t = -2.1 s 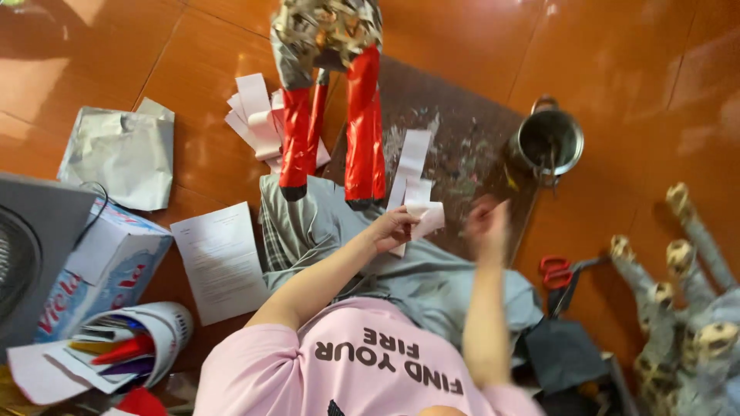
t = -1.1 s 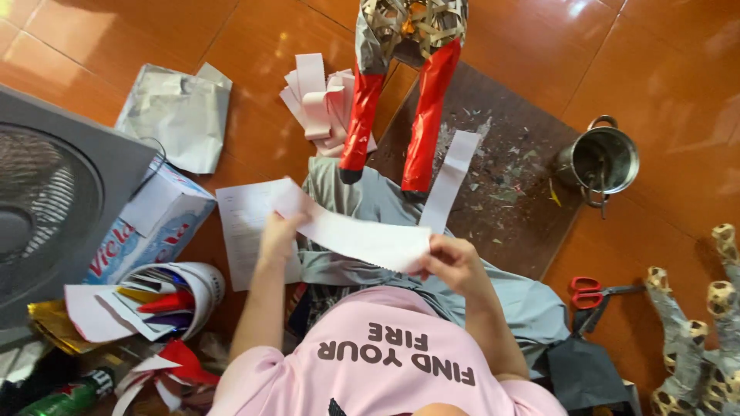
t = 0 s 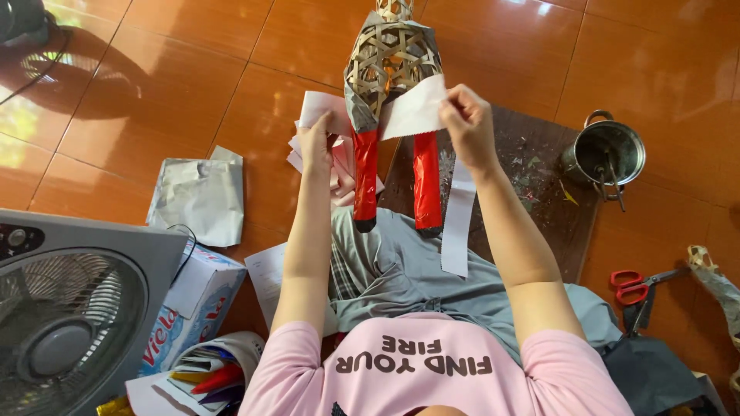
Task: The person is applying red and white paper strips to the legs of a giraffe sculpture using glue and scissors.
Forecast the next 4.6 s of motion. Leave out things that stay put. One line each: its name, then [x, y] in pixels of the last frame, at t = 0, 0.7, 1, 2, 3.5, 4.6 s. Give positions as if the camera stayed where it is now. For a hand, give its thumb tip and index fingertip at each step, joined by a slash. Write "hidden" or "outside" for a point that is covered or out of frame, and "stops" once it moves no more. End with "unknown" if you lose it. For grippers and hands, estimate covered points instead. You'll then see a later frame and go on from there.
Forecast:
red and white paper strip: [387, 116] [397, 105] [399, 106] [372, 93] [361, 100] [362, 106]
left hand: [332, 114]/[328, 109] [369, 104]/[369, 103] [386, 115]/[383, 103] [369, 122]/[372, 100] [340, 82]/[345, 77] [341, 74]/[349, 80]
right hand: [437, 104]/[439, 116] [430, 100]/[433, 106] [435, 104]/[436, 112] [373, 70]/[376, 81] [385, 113]/[388, 108] [380, 125]/[381, 116]

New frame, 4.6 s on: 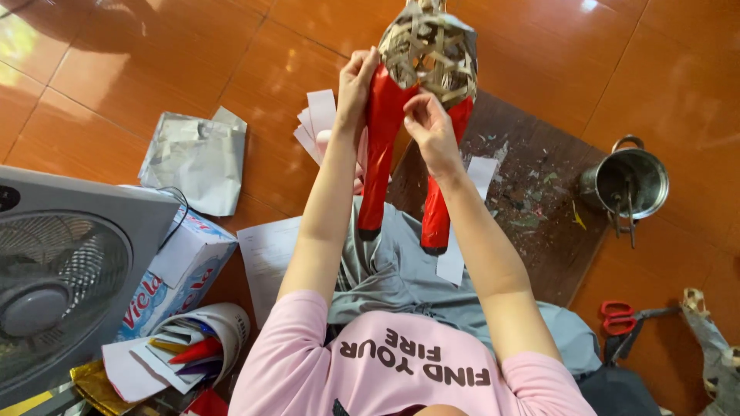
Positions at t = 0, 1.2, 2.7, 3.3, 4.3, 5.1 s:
red and white paper strip: [388, 95] [372, 61] stops
red and white paper strip: [465, 222] [465, 222] [465, 222] [483, 185] [437, 187] [438, 193]
glue brush: [631, 215] [631, 215] [631, 215] [627, 164] [454, 176] [453, 248]
left hand: [370, 56]/[378, 63] [385, 186]/[368, 149] [441, 243]/[428, 218] [427, 246]/[420, 223] [419, 239]/[423, 238] [418, 239]/[425, 242]
right hand: [405, 119]/[408, 110] [426, 163]/[458, 132] [562, 191]/[560, 188] [604, 198]/[606, 194] [461, 204]/[460, 189] [457, 295]/[455, 280]

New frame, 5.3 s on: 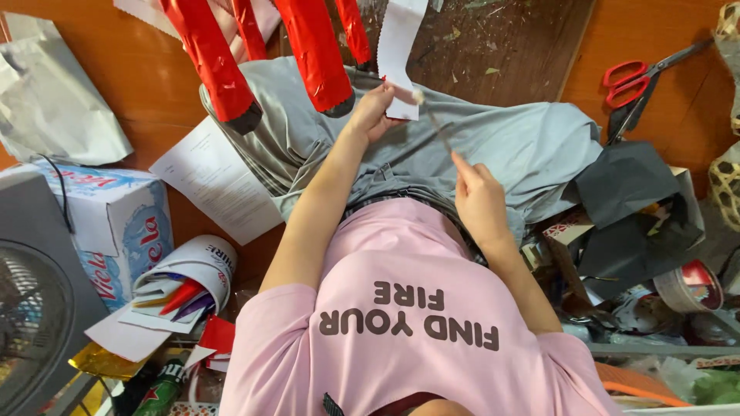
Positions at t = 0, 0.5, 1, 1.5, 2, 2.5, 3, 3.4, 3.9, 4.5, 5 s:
woven bamboo giraffe sculpture with red legs: [277, 44] [277, 44] [277, 44] [277, 44] [277, 44] outside outside outside outside stops
red and white paper strip: [399, 52] [400, 46] [402, 34] [400, 46] outside [474, 13] outside outside outside outside outside
glue brush: [437, 125] [446, 129] outside outside stops
left hand: [394, 85]/[405, 83] [390, 84]/[403, 81] [395, 97]/[405, 90] [393, 101]/[406, 97] [446, 19]/[470, 5] outside [311, 79]/[339, 41] outside outside outside outside
right hand: [460, 172]/[455, 151] [467, 168]/[461, 149] [447, 33]/[437, 1] outside [484, 58]/[472, 59] [538, 32]/[538, 10] outside outside outside outside outside

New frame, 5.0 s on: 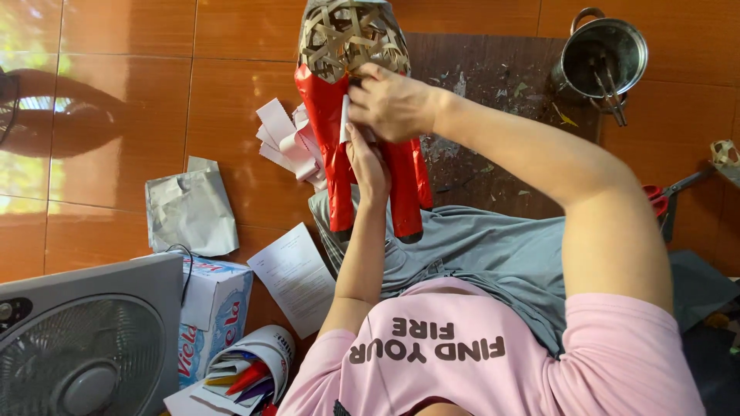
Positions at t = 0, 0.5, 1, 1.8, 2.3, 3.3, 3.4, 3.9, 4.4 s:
woven bamboo giraffe sculpture with red legs: [356, 92] [356, 92] [356, 92] [356, 92] [356, 92] [356, 92] [356, 92] [334, 109] [346, 96]
red and white paper strip: [353, 113] [353, 113] [370, 78] [377, 77] [378, 82] [329, 88] stops
left hand: [348, 125]/[357, 107] [355, 117]/[356, 98] [391, 97]/[377, 71] [399, 111]/[370, 61] [401, 113]/[354, 65] [378, 205]/[345, 177] [344, 203]/[324, 186] [337, 206]/[309, 175] [294, 182]/[295, 172]
right hand: [369, 130]/[369, 113] [360, 75]/[350, 25] [404, 80]/[391, 73] [397, 57]/[391, 63] [407, 56]/[404, 44] [381, 96]/[415, 45] [392, 137]/[424, 92] [407, 103]/[389, 99] [422, 99]/[395, 102]

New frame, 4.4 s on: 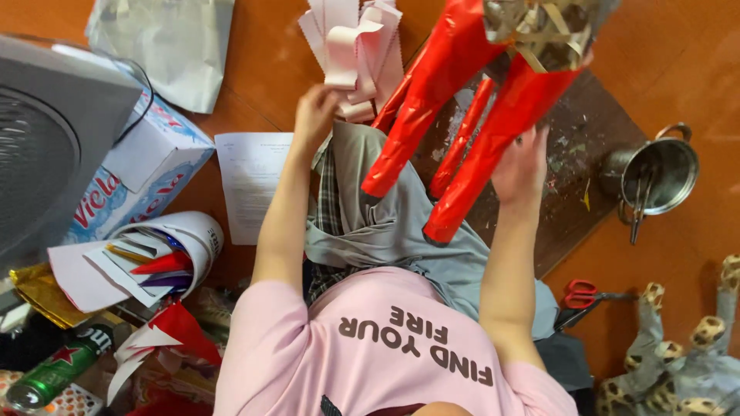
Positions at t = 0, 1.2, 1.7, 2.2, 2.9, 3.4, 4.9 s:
long red and white paper strip: [342, 55] outside [600, 273] [543, 244] [505, 236] [523, 217] [497, 244]
red-handled scissors: [594, 296] [594, 296] [594, 296] [594, 296] [594, 296] [594, 296] [538, 330]
left hand: [343, 103]/[348, 91] [339, 0]/outside [529, 264]/[569, 266] [540, 240]/[555, 222] [541, 219]/[556, 199] [529, 188]/[541, 175] [489, 242]/[516, 225]
right hand: [549, 133]/[516, 110] [514, 210]/[506, 204] [534, 246]/[574, 239] [545, 245]/[547, 226] [519, 234]/[527, 220] [530, 242]/[537, 238] [548, 360]/[486, 310]

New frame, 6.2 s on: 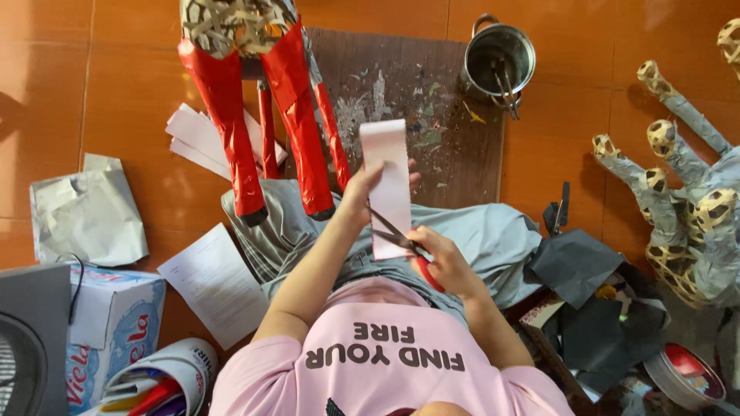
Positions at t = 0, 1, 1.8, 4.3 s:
long red and white paper strip: [387, 185] [414, 201] [403, 199] [424, 146]
red-handled scissors: [410, 245] [456, 232] [509, 158] [509, 158]
left hand: [381, 162]/[405, 161] [401, 189]/[412, 192] [415, 187]/[421, 182] unknown
right hand: [412, 254]/[410, 239] [478, 250]/[435, 240] [424, 168]/[407, 165] unknown

